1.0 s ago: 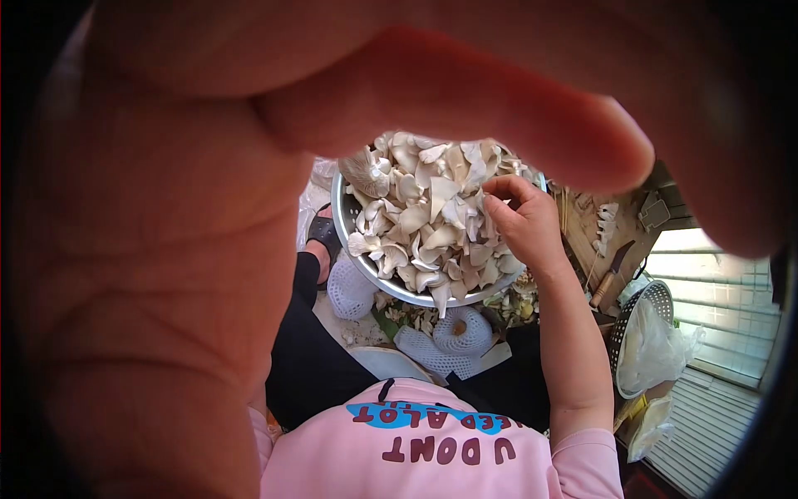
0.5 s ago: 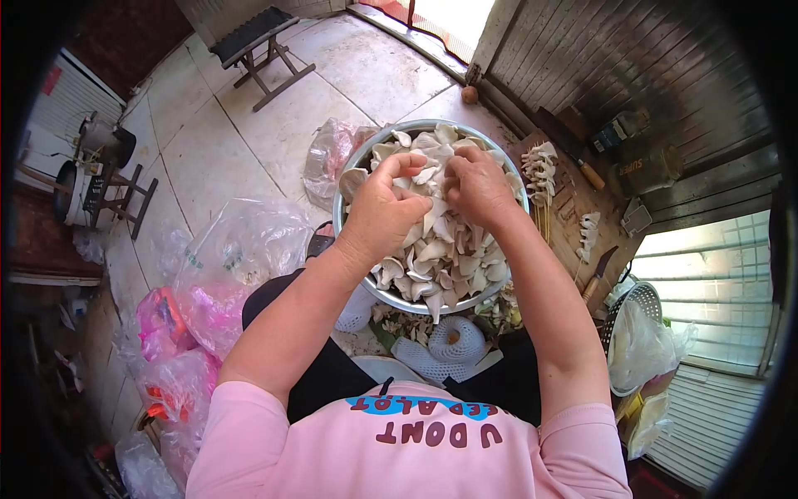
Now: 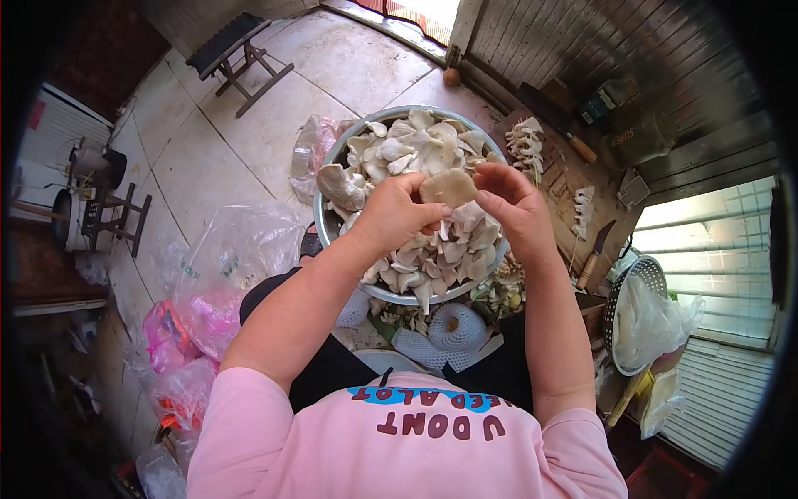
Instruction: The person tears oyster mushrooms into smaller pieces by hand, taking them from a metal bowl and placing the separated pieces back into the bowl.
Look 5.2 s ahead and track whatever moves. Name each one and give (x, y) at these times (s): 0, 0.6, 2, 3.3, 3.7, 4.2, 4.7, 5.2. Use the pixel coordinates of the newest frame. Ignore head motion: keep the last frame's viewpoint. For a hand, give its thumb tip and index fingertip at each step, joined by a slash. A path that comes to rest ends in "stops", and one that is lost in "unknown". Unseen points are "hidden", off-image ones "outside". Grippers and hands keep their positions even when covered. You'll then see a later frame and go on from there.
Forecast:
small beige oyster mushroom: (449, 188) (457, 210) hidden hidden hidden hidden hidden hidden
large pale oyster mushroom: (435, 152) (435, 152) (439, 147) (425, 167) (445, 202) (442, 200) (428, 188) (430, 180)
pale oyster mushroom piece: hidden hidden hidden hidden hidden hidden (491, 195) (453, 223)
left hand: (445, 215)/(442, 207) (455, 227)/(450, 219) (435, 195)/(415, 181) (422, 170)/(423, 158) (452, 199)/(450, 187) (452, 205)/(438, 181) (431, 187)/(429, 174) (450, 226)/(442, 205)
right hand: (480, 191)/(478, 168) (461, 219)/(460, 215) (457, 171)/(468, 168) (459, 200)/(452, 185) (461, 192)/(462, 191) (468, 185)/(467, 182) (489, 177)/(487, 175) (454, 209)/(457, 204)

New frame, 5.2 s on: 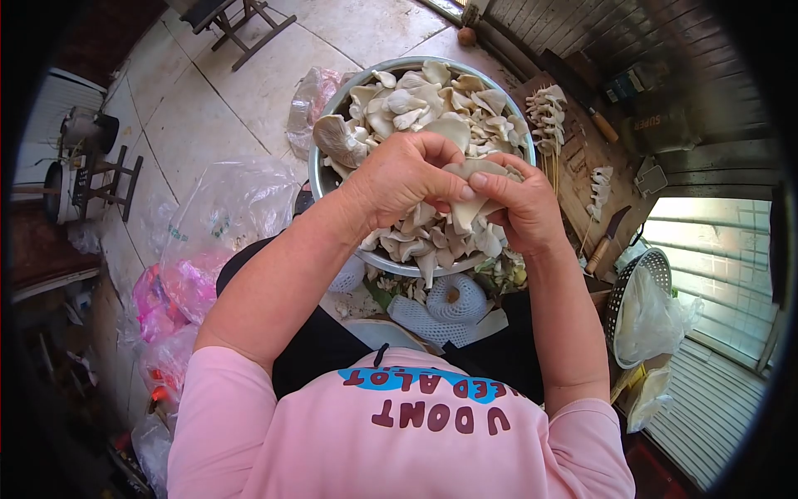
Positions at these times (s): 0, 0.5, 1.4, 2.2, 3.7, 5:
large pale oyster mushroom: (449, 135) (449, 135) (440, 138) (451, 179) (436, 137) hidden
pale oyster mushroom piece: (473, 191) (515, 163) hidden hidden hidden hidden
left hand: (469, 194)/(461, 168) (442, 142)/(430, 128) (422, 147)/(413, 117) (461, 169)/(469, 151) (444, 134)/(432, 124) (375, 108)/(367, 90)
right hand: (476, 174)/(478, 169) (520, 141)/(519, 137) (462, 142)/(473, 127) (482, 157)/(474, 141) (508, 127)/(506, 124) (488, 138)/(499, 126)

